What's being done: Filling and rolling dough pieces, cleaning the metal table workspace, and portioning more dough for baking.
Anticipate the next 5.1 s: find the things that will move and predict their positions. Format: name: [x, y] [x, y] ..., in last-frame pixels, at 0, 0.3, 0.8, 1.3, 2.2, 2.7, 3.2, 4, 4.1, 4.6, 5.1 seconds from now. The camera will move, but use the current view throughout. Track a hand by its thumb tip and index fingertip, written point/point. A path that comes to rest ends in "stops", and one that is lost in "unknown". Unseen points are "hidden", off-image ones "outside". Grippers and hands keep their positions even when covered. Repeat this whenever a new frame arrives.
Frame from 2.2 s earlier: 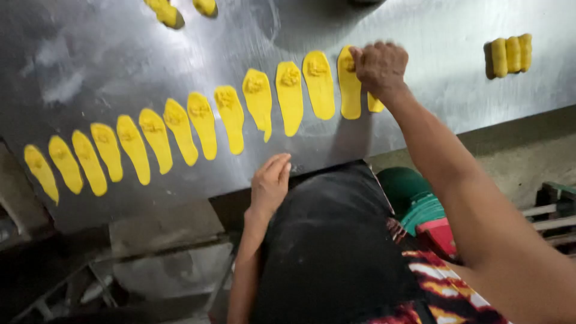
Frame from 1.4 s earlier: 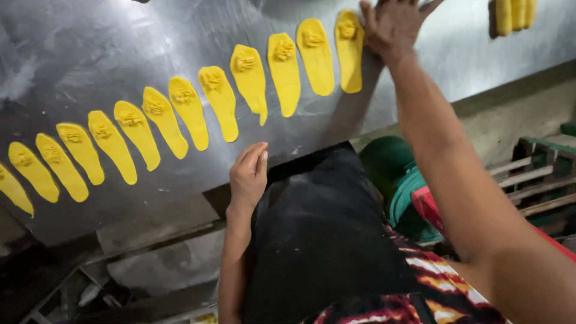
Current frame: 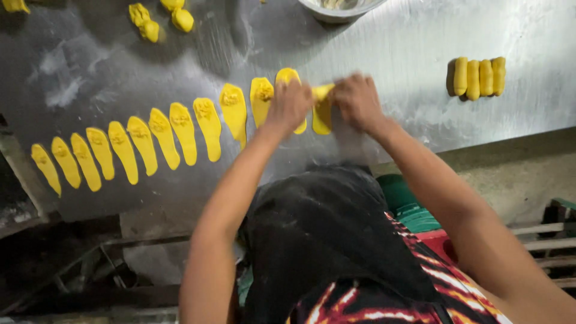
yellow filled dough piece: [322, 103] [315, 112] [292, 119] [276, 116] [341, 93] [346, 102] [429, 95] outside stops
yellow filled dough piece: [289, 79] [289, 79] [289, 79] [289, 79] [289, 79] [289, 79] [289, 79] [289, 79] [289, 79] [366, 108] [358, 96]
left hand: [305, 98]/[312, 95] [316, 103]/[314, 92] [303, 114]/[308, 101] [308, 157]/[316, 139] [271, 160]/[272, 150] [271, 160]/[273, 149] [265, 169]/[267, 161] [326, 136]/[327, 126] [342, 114]/[347, 104] [370, 117]/[376, 110] [362, 99]/[356, 97]
right hand: [337, 102]/[331, 97] [333, 100]/[330, 88] [324, 108]/[320, 104] [283, 53]/[292, 47] [347, 40]/[357, 49] [357, 113]/[378, 82] unknown

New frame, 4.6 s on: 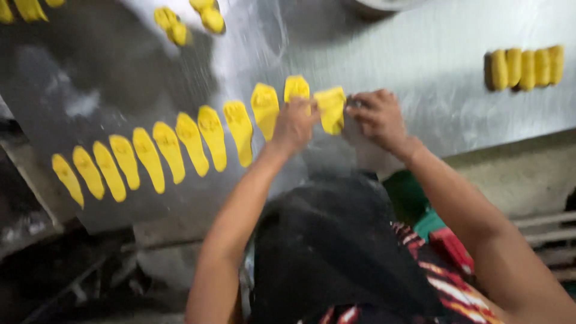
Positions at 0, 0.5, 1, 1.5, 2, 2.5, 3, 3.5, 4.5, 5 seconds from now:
yellow filled dough piece: [330, 108] [321, 101] [315, 108] [306, 110] [330, 110] [344, 115] [344, 106] [339, 141] [527, 54] [527, 54]
yellow filled dough piece: [296, 89] [296, 89] [296, 89] [296, 89] [296, 89] [296, 89] [296, 89] [296, 89] [343, 103] [318, 114]
left hand: [314, 115]/[319, 109] [308, 99]/[303, 97] [324, 139]/[326, 122] [317, 162]/[325, 148] [265, 185]/[266, 175] [251, 190]/[250, 181] [254, 190]/[255, 182] [254, 176]/[256, 167] [308, 79]/[311, 74] [305, 118]/[311, 109]
right hand: [358, 113]/[348, 104] [335, 91]/[338, 82] [316, 68]/[319, 65] [285, 48]/[293, 42] [309, 45]/[321, 49] [330, 65]/[345, 63] [342, 104]/[375, 67] [353, 143]/[354, 125] [333, 82]/[330, 79] [348, 105]/[337, 100]

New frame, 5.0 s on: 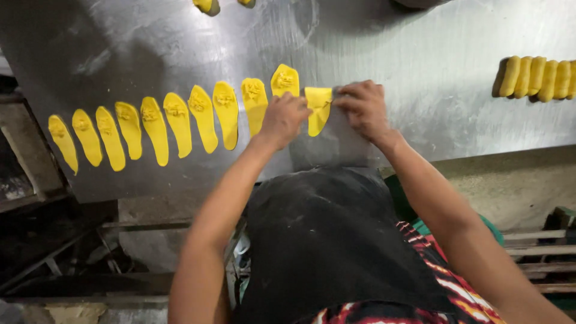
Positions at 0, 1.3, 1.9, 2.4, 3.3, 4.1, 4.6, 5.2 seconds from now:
yellow filled dough piece: [318, 108] [298, 111] [315, 115] [341, 106] [354, 110] [571, 64] stops
yellow filled dough piece: [284, 83] [284, 83] [284, 83] [284, 83] [284, 83] [284, 83] [284, 83] [343, 85]
left hand: [302, 113]/[309, 105] [309, 161]/[318, 143] [262, 170]/[266, 158] [254, 169]/[257, 159] [259, 167]/[260, 157] [279, 173]/[278, 162] [278, 176]/[275, 166] [326, 68]/[329, 64]
right hand: [344, 106]/[334, 100] [287, 51]/[300, 46] [310, 50]/[318, 60] [335, 55]/[351, 62] [357, 116]/[367, 95] [389, 19]/outside [379, 40]/[385, 15] [357, 71]/[353, 56]

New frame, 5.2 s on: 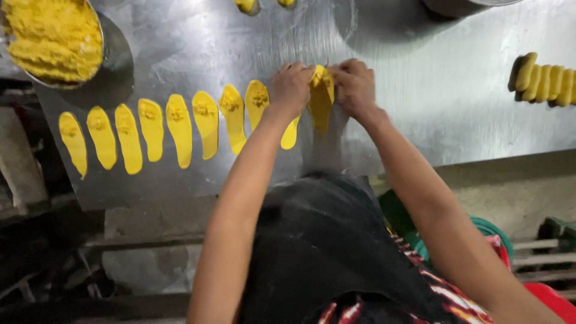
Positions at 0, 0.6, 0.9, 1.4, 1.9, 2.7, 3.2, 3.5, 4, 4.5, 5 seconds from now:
yellow filled dough piece: [321, 95] [321, 111] [318, 108] [312, 114] [321, 119] [334, 120] [335, 144] [345, 131] [362, 106] [376, 94] [376, 94]
yellow filled dough piece: [290, 135] [290, 135] [290, 135] [290, 135] [290, 135] [290, 135] [290, 135] [290, 135] [290, 135] [330, 115] [332, 113]
left hand: [306, 80]/[309, 77] [315, 109]/[310, 98] [311, 105]/[304, 105] [316, 143]/[322, 124] [289, 168]/[298, 149] [239, 178]/[236, 165] [229, 183]/[230, 173] [229, 178]/[230, 167] [268, 141]/[270, 131] [317, 105]/[318, 100] [322, 107]/[317, 104]
right hand: [334, 83]/[330, 70] [332, 106]/[330, 93] [328, 101]/[331, 96] [299, 78]/[298, 73] [292, 67]/[304, 67] [311, 73]/[324, 84] [320, 155]/[344, 129] [333, 93]/[354, 70] [357, 112]/[364, 101] [345, 107]/[341, 102] [347, 103]/[353, 97]

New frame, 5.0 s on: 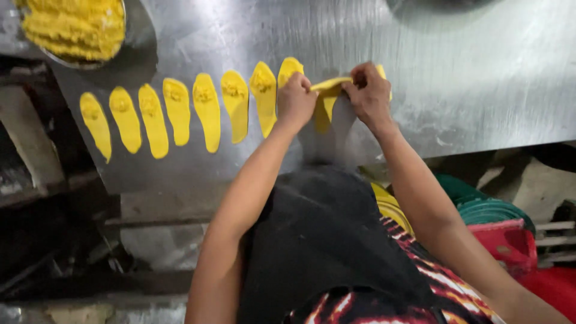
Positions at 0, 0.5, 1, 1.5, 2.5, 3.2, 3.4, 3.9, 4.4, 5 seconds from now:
yellow filled dough piece: [382, 74] [382, 74] [382, 74] [382, 74] [382, 74] [375, 68] [386, 81] [401, 80] stops
yellow filled dough piece: [328, 97] [314, 90] [311, 92] [316, 106] [320, 113] [367, 70] [376, 83] [390, 82] stops
yellow filled dough piece: [290, 70] [290, 70] [290, 70] [290, 70] [290, 70] [290, 70] [290, 70] [290, 70] [322, 77] [312, 92]
left hand: [316, 91]/[311, 87] [317, 128]/[315, 117] [309, 136]/[310, 122] [260, 140]/[267, 138] [190, 164]/[197, 160] [195, 145]/[202, 142] [206, 147]/[212, 144] [284, 73]/[286, 71] [306, 79]/[307, 77] [303, 89]/[296, 86]
right hand: [342, 85]/[347, 78] [314, 70]/[318, 71] [279, 29]/[297, 25] [287, 42]/[298, 49] [302, 104]/[322, 71] [357, 89]/[372, 77] [366, 86]/[390, 74] [334, 62]/[327, 47] [348, 76]/[342, 67] [321, 83]/[326, 76]

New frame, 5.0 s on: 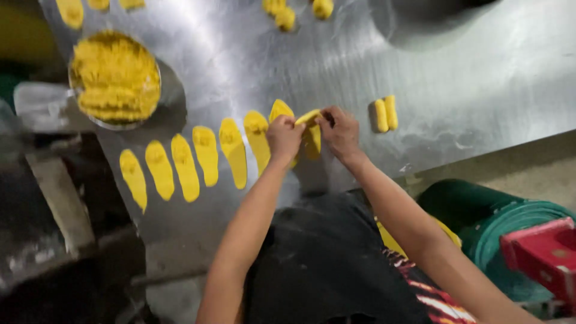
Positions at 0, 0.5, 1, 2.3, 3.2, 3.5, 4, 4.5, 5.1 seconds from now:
yellow filled dough piece: [311, 128] [313, 120] [305, 122] [300, 151] [314, 157] [318, 159] [382, 109] stops
left hand: [302, 124]/[295, 122] [305, 118]/[304, 116] [310, 159]/[313, 146] [203, 226]/[203, 217] [198, 224]/[199, 216] [214, 206]/[215, 197] [251, 165]/[251, 157] [271, 116]/[275, 113] [272, 114]/[276, 107]
right hand: [317, 119]/[322, 113] [328, 134]/[317, 124] [301, 94]/[307, 92] [265, 108]/[279, 112] [268, 113]/[286, 83] [317, 164]/[317, 155] [336, 112]/[334, 101] [292, 103]/[283, 90] [291, 99]/[282, 89]

